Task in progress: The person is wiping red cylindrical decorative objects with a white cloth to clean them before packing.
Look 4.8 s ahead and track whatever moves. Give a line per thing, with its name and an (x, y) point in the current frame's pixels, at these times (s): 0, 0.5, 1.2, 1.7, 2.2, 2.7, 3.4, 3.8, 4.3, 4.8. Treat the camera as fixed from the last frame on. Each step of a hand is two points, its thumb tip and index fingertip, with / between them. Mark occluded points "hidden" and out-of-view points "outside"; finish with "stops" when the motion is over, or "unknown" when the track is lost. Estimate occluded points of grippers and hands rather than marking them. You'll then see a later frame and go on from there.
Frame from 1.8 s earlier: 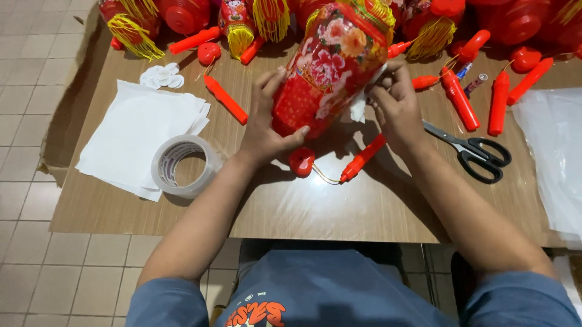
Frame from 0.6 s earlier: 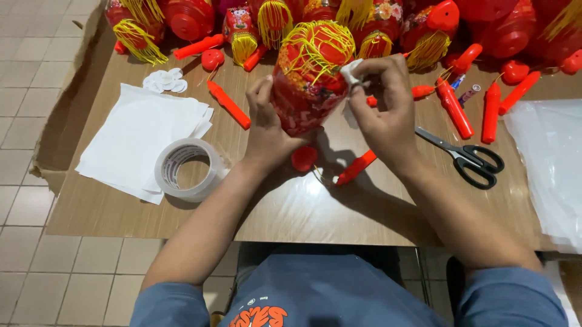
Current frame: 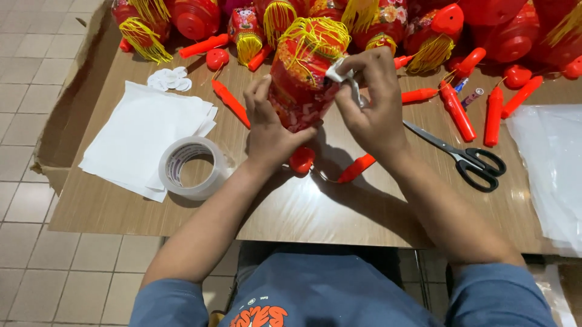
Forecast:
red floral lantern with yellow tassel and attached handle: (306, 74) (337, 111) (307, 73) (334, 110) (325, 90) (307, 72) (317, 98) (301, 67) (322, 85) (322, 88)
white wiping cloth: (340, 73) (367, 64) (338, 91) (364, 64) (321, 102) (357, 66) (347, 80) (331, 111) (382, 38) (373, 42)
left hand: (317, 128)/(270, 81) (325, 152)/(308, 102) (307, 127)/(268, 73) (315, 152)/(319, 103) (313, 128)/(302, 82) (307, 124)/(268, 68) (324, 138)/(315, 98) (308, 117)/(257, 66) (316, 130)/(282, 81) (322, 133)/(290, 86)
right hand: (347, 83)/(342, 76) (386, 71)/(374, 65) (348, 102)/(342, 94) (378, 69)/(372, 60) (340, 112)/(328, 108) (362, 68)/(359, 58) (364, 88)/(358, 83) (351, 106)/(336, 99) (399, 47)/(402, 37) (382, 60)/(389, 51)

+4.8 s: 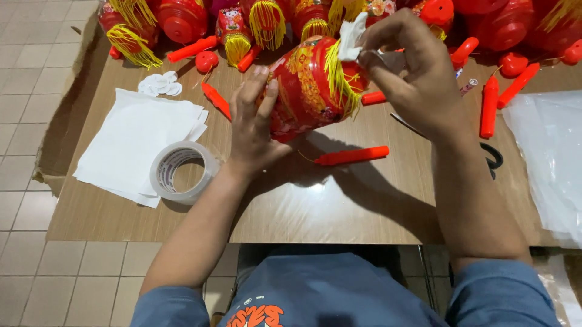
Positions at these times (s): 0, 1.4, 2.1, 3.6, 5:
red floral lantern with yellow tassel and attached handle: (307, 87) (309, 84) (311, 95) (308, 84) (278, 88)
white wiping cloth: (353, 38) (359, 42) (347, 59) (336, 86) (302, 90)
left hand: (311, 132)/(274, 86) (307, 131)/(269, 82) (315, 139)/(280, 92) (311, 127)/(268, 84) (240, 82)/(284, 87)
right hand: (364, 56)/(370, 47) (366, 57)/(376, 49) (363, 77)/(367, 67) (359, 105)/(356, 93) (317, 98)/(310, 97)

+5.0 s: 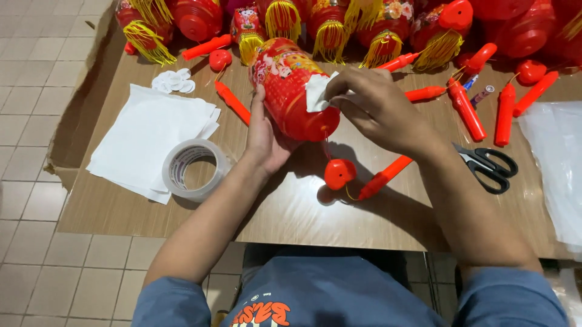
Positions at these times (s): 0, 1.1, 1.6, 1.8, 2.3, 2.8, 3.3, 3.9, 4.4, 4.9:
red floral lantern with yellow tassel and attached handle: (293, 89) (292, 88) (290, 88) (288, 85) (274, 81) (273, 79) (281, 76) (290, 84) (297, 84) (289, 86)
white wiping cloth: (319, 92) (314, 85) (316, 83) (310, 88) (330, 87) (336, 84) (306, 106) (326, 76) (363, 57) (318, 71)
left hand: (256, 82)/(298, 88) (260, 86)/(299, 88) (253, 82)/(301, 86) (247, 84)/(295, 82) (240, 92)/(268, 82) (238, 93)/(265, 78) (247, 88)/(272, 77) (250, 88)/(284, 80) (255, 86)/(299, 84) (252, 87)/(297, 85)
right hand: (333, 101)/(326, 99) (323, 101)/(327, 93) (321, 107)/(325, 95) (314, 111)/(321, 96) (327, 86)/(347, 77) (337, 78)/(351, 68) (320, 122)/(312, 119) (336, 94)/(344, 85) (375, 59)/(388, 46) (328, 96)/(318, 79)

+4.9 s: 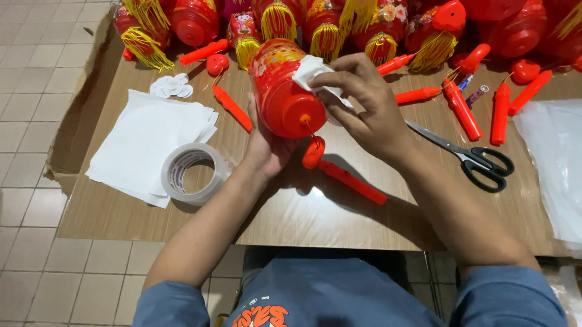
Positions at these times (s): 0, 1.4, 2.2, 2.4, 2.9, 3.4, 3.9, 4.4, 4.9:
red floral lantern with yellow tassel and attached handle: (286, 89) (298, 75) (292, 95) (282, 93) (285, 96) (310, 112) (308, 101) (311, 111) (301, 111)
white wiping cloth: (313, 74) (343, 53) (314, 49) (300, 64) (294, 72) (317, 78) (292, 150) (332, 70) (338, 70)
left hand: (248, 90)/(294, 88) (261, 102)/(248, 64) (295, 125)/(255, 67) (286, 119)/(249, 68) (290, 116)/(251, 69) (326, 153)/(298, 87) (282, 112)/(279, 77) (315, 158)/(275, 83) (266, 93)/(255, 74)
right hand: (323, 98)/(313, 82) (348, 75)/(339, 46) (332, 85)/(322, 51) (319, 108)/(303, 74) (321, 112)/(299, 82) (350, 91)/(322, 78) (334, 160)/(293, 150) (355, 72)/(331, 62) (359, 67)/(339, 55)

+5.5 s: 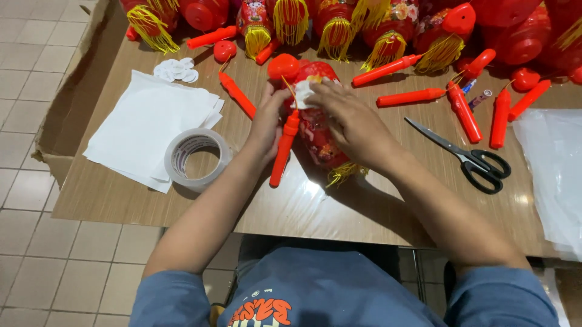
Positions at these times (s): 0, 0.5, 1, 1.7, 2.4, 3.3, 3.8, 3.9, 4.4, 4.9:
red floral lantern with yellow tassel and attached handle: (324, 120) (342, 129) (372, 90) (401, 89) stops
white wiping cloth: (305, 94) (325, 154) (373, 81) (310, 103) (316, 111) (325, 103) (336, 91) (329, 96) (335, 93) (329, 94)
left hand: (290, 89)/(288, 74) (288, 83)/(293, 90) (315, 106)/(301, 81) (330, 130)/(325, 107) (331, 132)/(325, 105) (328, 119)/(318, 89) (332, 134)/(324, 97) (335, 136)/(326, 97) (331, 132)/(324, 99) (334, 131)/(323, 100)
right hand: (331, 115)/(305, 101) (334, 162)/(331, 163) (397, 81)/(382, 75) (328, 125)/(312, 110) (333, 127)/(315, 118) (341, 120)/(324, 112) (358, 107)/(340, 97) (352, 114)/(333, 101) (359, 108)/(337, 98) (353, 112)/(332, 100)

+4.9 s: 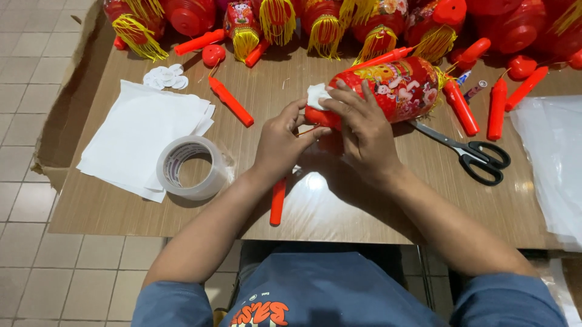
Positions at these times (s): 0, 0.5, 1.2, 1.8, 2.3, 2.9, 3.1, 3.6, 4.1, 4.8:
red floral lantern with yellow tassel and attached handle: (389, 91) (386, 93) (383, 104) (400, 88) (394, 94) (395, 90) (391, 91) (388, 89) stops
white wiping cloth: (318, 96) (314, 102) (326, 101) (309, 108) (313, 106) (322, 97) (319, 101) (329, 97) (339, 109) (348, 136)
left hand: (327, 133)/(313, 102) (329, 129)/(318, 108) (299, 98)/(299, 106) (321, 127)/(310, 89) (333, 142)/(321, 119) (327, 132)/(310, 96) (322, 127)/(304, 94) (327, 146)/(321, 105) (328, 145)/(323, 107) (321, 138)/(317, 103)
right hand: (343, 113)/(321, 103) (338, 118)/(316, 108) (351, 115)/(331, 101) (331, 130)/(309, 115) (331, 127)/(311, 115) (343, 117)/(323, 102) (343, 122)/(320, 109) (356, 106)/(328, 103) (355, 105)/(338, 123) (316, 132)/(328, 129)

